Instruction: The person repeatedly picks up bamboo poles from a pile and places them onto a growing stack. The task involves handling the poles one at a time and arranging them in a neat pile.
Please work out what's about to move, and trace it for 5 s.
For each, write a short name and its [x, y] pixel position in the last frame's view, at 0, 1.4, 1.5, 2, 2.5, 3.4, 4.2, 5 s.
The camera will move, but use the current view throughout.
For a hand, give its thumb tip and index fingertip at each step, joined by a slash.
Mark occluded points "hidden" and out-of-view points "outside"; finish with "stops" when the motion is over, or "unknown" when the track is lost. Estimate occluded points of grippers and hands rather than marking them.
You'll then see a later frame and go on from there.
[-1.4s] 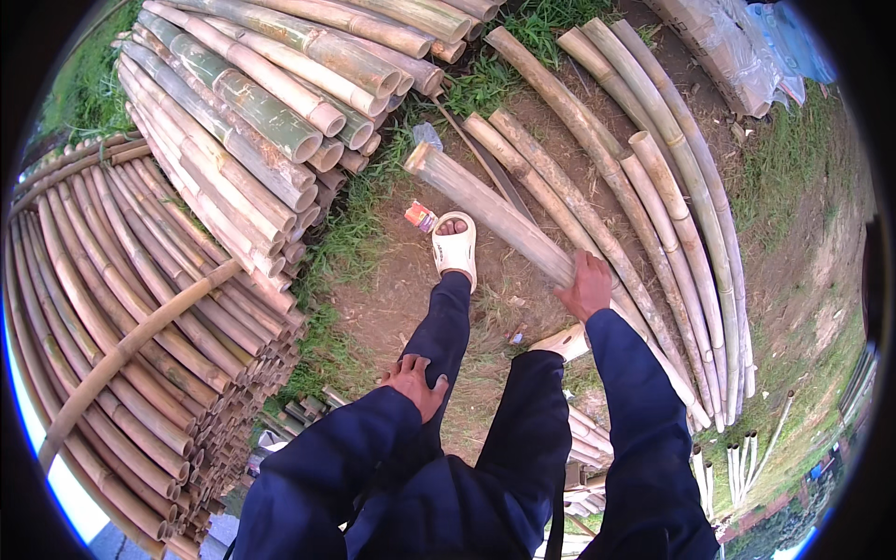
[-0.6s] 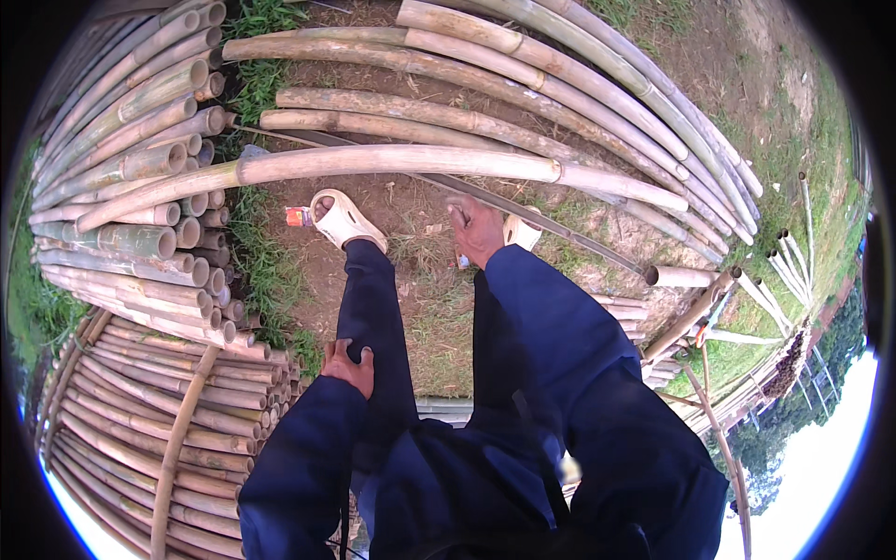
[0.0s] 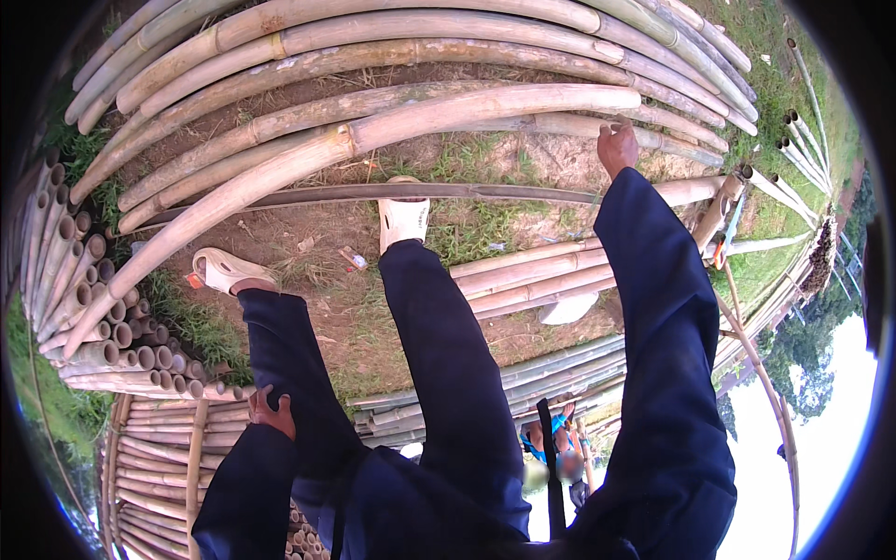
pale cream bamboo pole: [336, 143] [276, 234] [265, 234] [87, 340] [58, 366] [55, 382] stops
pinkish tan bamboo pole: [364, 7] [364, 7] [364, 7] [364, 7] [364, 7] [364, 7] [364, 22] [100, 273]
left hand: [283, 396]/[268, 386] [275, 393]/[258, 383] [271, 394]/[256, 384] [263, 391]/[253, 380] [240, 400]/[236, 386] [239, 405]/[234, 390] [256, 405]/[246, 393] [246, 402]/[242, 388]
right hand: [603, 125]/[619, 115] [652, 189]/[660, 201] [653, 188]/[657, 201] [312, 214]/[326, 213] [100, 300]/[105, 295] [208, 186]/[214, 157] [289, 40]/[277, 22] [81, 330]/[65, 306]

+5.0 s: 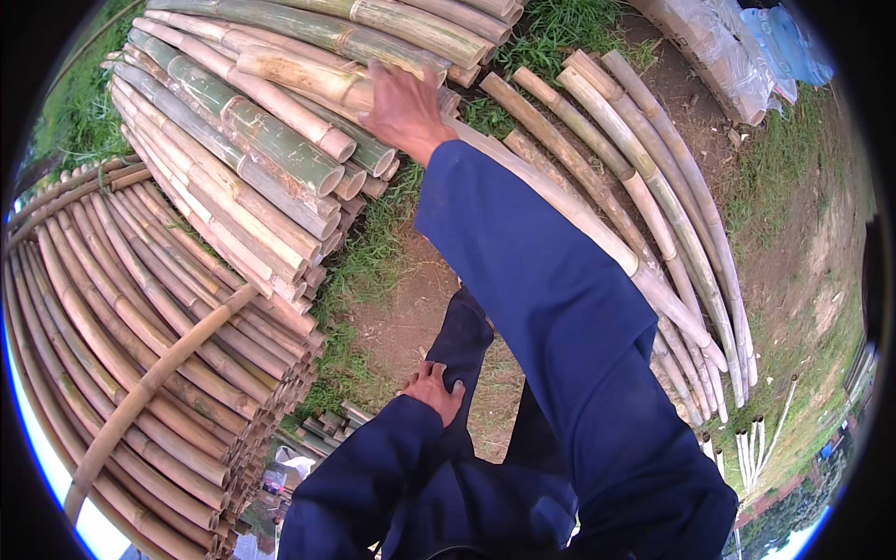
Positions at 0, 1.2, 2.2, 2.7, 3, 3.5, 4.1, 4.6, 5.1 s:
pinkish tan bamboo pole: [518, 175] [596, 230] [404, 123] [343, 4] [318, 1] [446, 10] outside outside outside
left hand: [458, 386]/[438, 366] [479, 397]/[458, 379] [475, 381]/[451, 363] [479, 373]/[456, 354] [470, 372]/[448, 354] [472, 374]/[451, 354] [476, 360]/[452, 342] [463, 365]/[440, 346] [464, 383]/[447, 363]
right hand: [366, 121]/[387, 76] [675, 324]/[687, 309] [591, 305]/[605, 283] [533, 153]/[555, 130] [377, 15]/outside [616, 148]/[627, 152] [551, 82]/[562, 99] [495, 63]/[501, 56] [610, 269]/[629, 257]

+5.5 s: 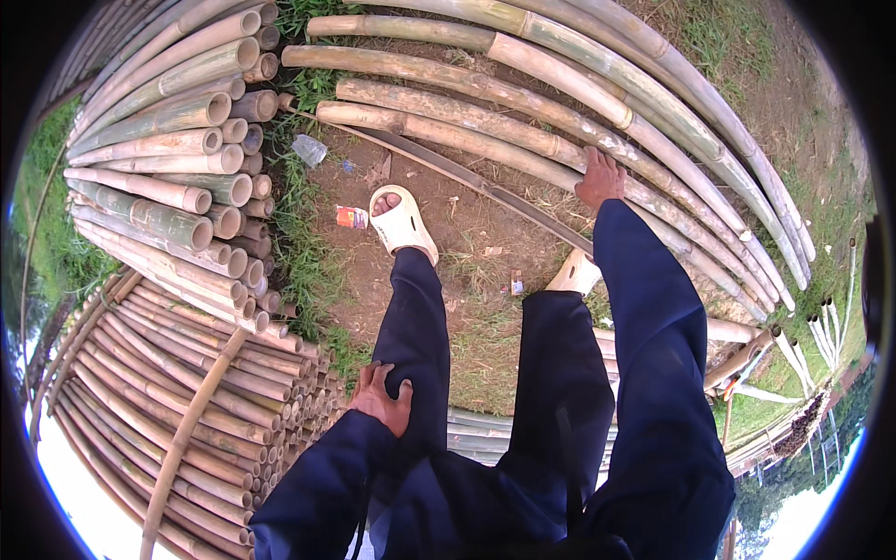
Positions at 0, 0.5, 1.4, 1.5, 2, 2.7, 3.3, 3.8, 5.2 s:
mottled brown bamboo pole: [560, 151] [525, 168] [368, 92] [453, 108] [453, 108] [487, 136] [449, 102] [190, 77] [146, 93]
left hand: [406, 385]/[387, 365] [411, 380]/[389, 363] [382, 372]/[367, 353] [381, 373]/[366, 355] [400, 378]/[386, 360] [427, 382]/[400, 363] [434, 370]/[404, 355] [415, 365]/[390, 346] [407, 385]/[385, 361]
right hand: [584, 183]/[590, 147] [577, 192]/[583, 156] [167, 174]/[159, 128] [165, 197]/[154, 151] [673, 248]/[678, 246] [710, 251]/[705, 253] [719, 241]/[718, 247] [458, 51]/[463, 54] [581, 197]/[580, 176]

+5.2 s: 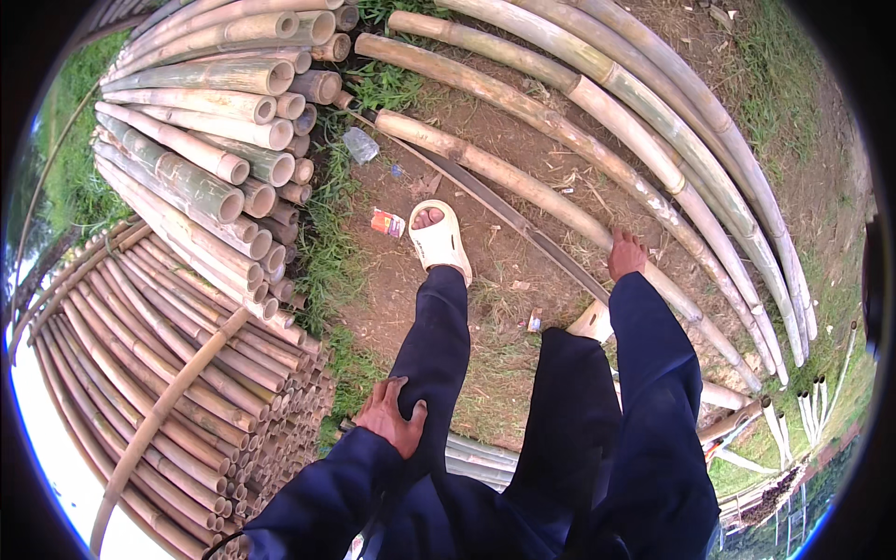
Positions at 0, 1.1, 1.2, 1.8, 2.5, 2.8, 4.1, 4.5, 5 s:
tan and green bamboo pole: [581, 224] [396, 64] [345, 62] [539, 199] [520, 204] [512, 173] [262, 38] [245, 43] [227, 37]
left hand: [421, 406]/[401, 378] [424, 393]/[402, 366] [419, 396]/[399, 370] [409, 390]/[394, 368] [435, 402]/[413, 381] [439, 401]/[414, 380] [420, 382]/[406, 357] [412, 382]/[400, 358] [426, 384]/[409, 360]
right hand: [614, 249]/[617, 228] [340, 77]/[357, 36] [191, 70]/[185, 39] [645, 346]/[651, 345] [682, 337]/[674, 338] [711, 352]/[708, 351] [311, 32]/[321, 36] [296, 45]/[313, 44] [616, 190]/[630, 193]

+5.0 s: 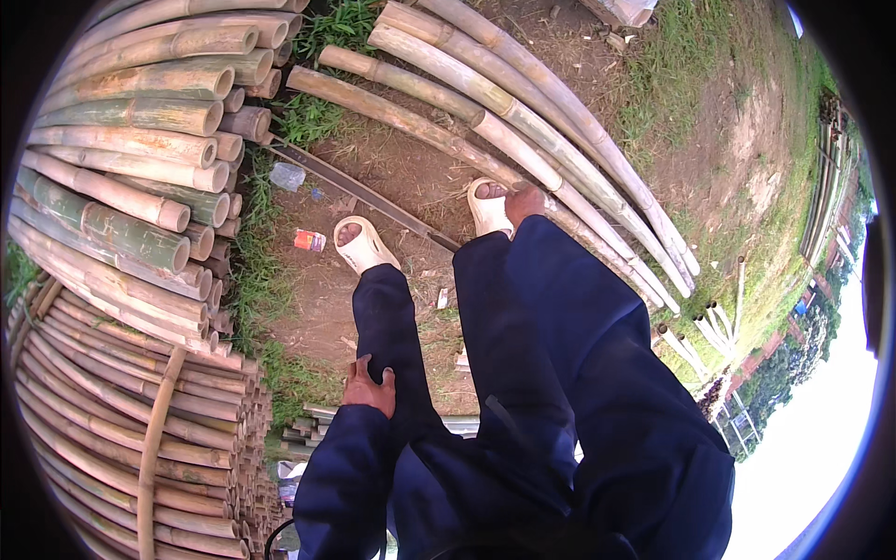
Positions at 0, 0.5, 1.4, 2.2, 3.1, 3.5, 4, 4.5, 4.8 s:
pinkish bamboo pole with yellow band: [560, 189] [548, 181] [310, 89] [459, 167] [394, 135] [198, 45] [142, 30] [126, 52] [126, 52]
left hand: [387, 372]/[365, 357] [415, 374]/[387, 359] [374, 364]/[349, 346] [379, 361]/[355, 347] [409, 350]/[375, 344] [403, 345]/[373, 337] [382, 350]/[359, 340] [373, 350]/[352, 336] [349, 349]/[333, 335]
right hand: [505, 192]/[517, 192] [528, 184]/[535, 163] [90, 197]/[69, 144] [609, 257]/[615, 255] [605, 254]/[611, 235] [507, 175]/[518, 136] [188, 69]/[167, 44] outside outside

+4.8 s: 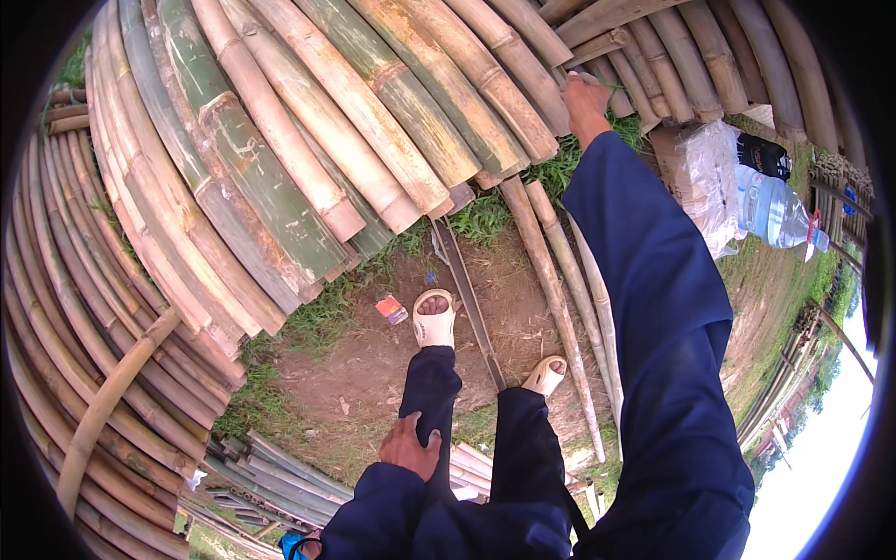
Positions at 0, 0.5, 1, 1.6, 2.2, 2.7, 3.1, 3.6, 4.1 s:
pale green bamboo pole: [590, 325] [590, 325] [590, 325] [590, 325] [574, 309] [572, 210] [601, 286] [502, 261] [473, 220]
left hand: [435, 434]/[416, 415] [431, 424]/[413, 403] [437, 437]/[418, 414] [452, 459]/[439, 441] [460, 454]/[438, 438] [455, 446]/[427, 428] [452, 443]/[431, 428] [446, 447]/[427, 433] [456, 449]/[431, 436]
right hand: [569, 69]/[573, 75] [575, 71]/[579, 81] [567, 220]/[573, 212] [571, 369]/[590, 355] [596, 376]/[613, 361] [573, 257]/[601, 232] [551, 353]/[566, 329] [588, 398]/[585, 404] [583, 392]/[581, 393]

